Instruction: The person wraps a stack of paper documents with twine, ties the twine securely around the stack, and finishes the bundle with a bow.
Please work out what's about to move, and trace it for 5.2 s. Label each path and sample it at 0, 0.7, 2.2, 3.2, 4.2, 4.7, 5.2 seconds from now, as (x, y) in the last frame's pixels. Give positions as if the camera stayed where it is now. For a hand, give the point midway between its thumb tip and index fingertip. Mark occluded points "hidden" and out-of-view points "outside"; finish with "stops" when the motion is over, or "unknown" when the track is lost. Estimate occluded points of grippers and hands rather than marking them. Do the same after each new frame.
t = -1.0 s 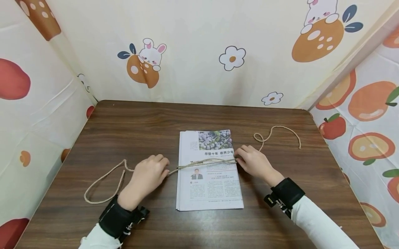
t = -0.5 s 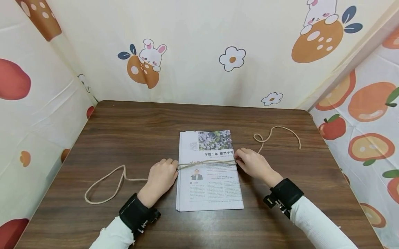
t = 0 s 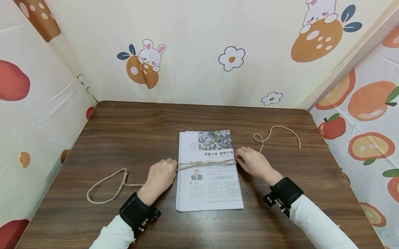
stack of folded newspapers: (208, 169) (208, 169) (208, 169) (207, 163) stops
length of tan twine: (207, 163) (207, 163) (208, 166) (211, 155) (210, 156) (207, 158) (208, 159)
left hand: (173, 170) (170, 169) (195, 198) (179, 172) (179, 158) (172, 172) (172, 169)
right hand: (238, 160) (242, 157) (225, 143) (243, 149) (244, 162) (237, 154) (239, 158)

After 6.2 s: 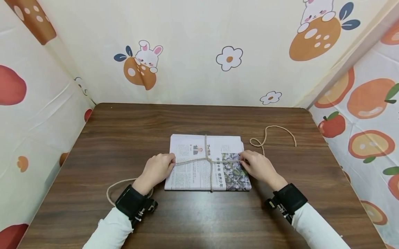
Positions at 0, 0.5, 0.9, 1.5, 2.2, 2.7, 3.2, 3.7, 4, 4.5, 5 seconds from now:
stack of folded newspapers: (207, 162) (207, 162) (207, 162) (207, 162) (208, 163) (208, 163) (208, 163) (208, 164) (208, 162) (208, 159) (209, 143)
length of tan twine: (209, 160) (208, 160) (209, 160) (208, 160) (207, 160) (208, 161) (208, 161) (208, 163) (206, 161) (205, 159) (208, 146)
left hand: (172, 166) (170, 163) (169, 161) (169, 160) (170, 156) (171, 158) (172, 158) (172, 159) (170, 157) (169, 155) (166, 143)
right hand: (241, 163) (243, 160) (245, 161) (245, 160) (246, 158) (246, 160) (245, 159) (245, 162) (246, 159) (247, 154) (253, 144)

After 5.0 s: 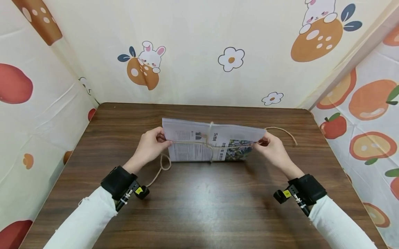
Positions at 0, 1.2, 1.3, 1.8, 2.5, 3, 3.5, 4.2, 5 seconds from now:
stack of folded newspapers: (211, 142) (209, 172) stops
length of tan twine: (209, 145) (212, 171) (213, 172) (212, 172) (212, 172) (212, 172) stops
left hand: (169, 142) (167, 173) (166, 172) (165, 173) (162, 175) (158, 165) (152, 165) (148, 152) (158, 173)
right hand: (254, 144) (253, 174) (253, 174) (255, 172) (259, 169) (258, 169) (254, 171) (253, 172) (243, 177)

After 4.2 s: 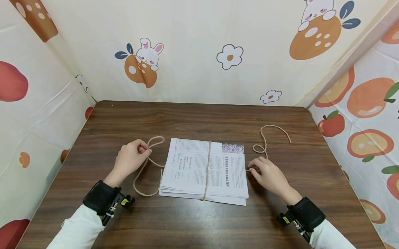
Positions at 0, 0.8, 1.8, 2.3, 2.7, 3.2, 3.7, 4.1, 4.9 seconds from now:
length of tan twine: (207, 170) (207, 170) (210, 170) (210, 170) (210, 164) (217, 159) (213, 162) (210, 164) (210, 160)
left hand: (146, 150) (156, 172) (146, 188) (154, 178) (190, 165) (214, 158) (218, 158) (201, 158) (173, 170)
right hand: (251, 170) (241, 175) (238, 174) (249, 163) (226, 163) (204, 170) (208, 169) (216, 161) (269, 132)

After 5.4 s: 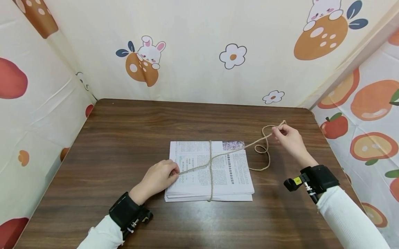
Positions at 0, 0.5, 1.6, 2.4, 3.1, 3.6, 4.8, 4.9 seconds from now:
left hand: (177, 176) (182, 176) (182, 177) (181, 177) (180, 174) (183, 166) (210, 151) (211, 151)
right hand: (276, 131) (264, 128) (269, 136) (282, 147) (298, 138) (280, 137) (247, 146) (245, 146)

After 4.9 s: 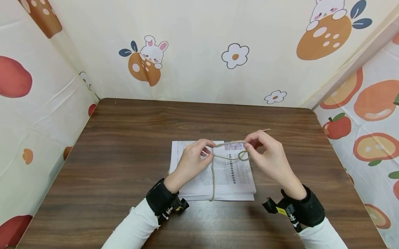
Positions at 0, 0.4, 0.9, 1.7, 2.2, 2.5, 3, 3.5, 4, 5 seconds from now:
left hand: (213, 151) (209, 151) (197, 150) (194, 147) (193, 149) (193, 151) (194, 151) (200, 155) (206, 161) (205, 152)
right hand: (247, 146) (243, 148) (241, 139) (232, 140) (232, 153) (227, 164) (224, 169) (223, 169) (219, 166) (225, 173)

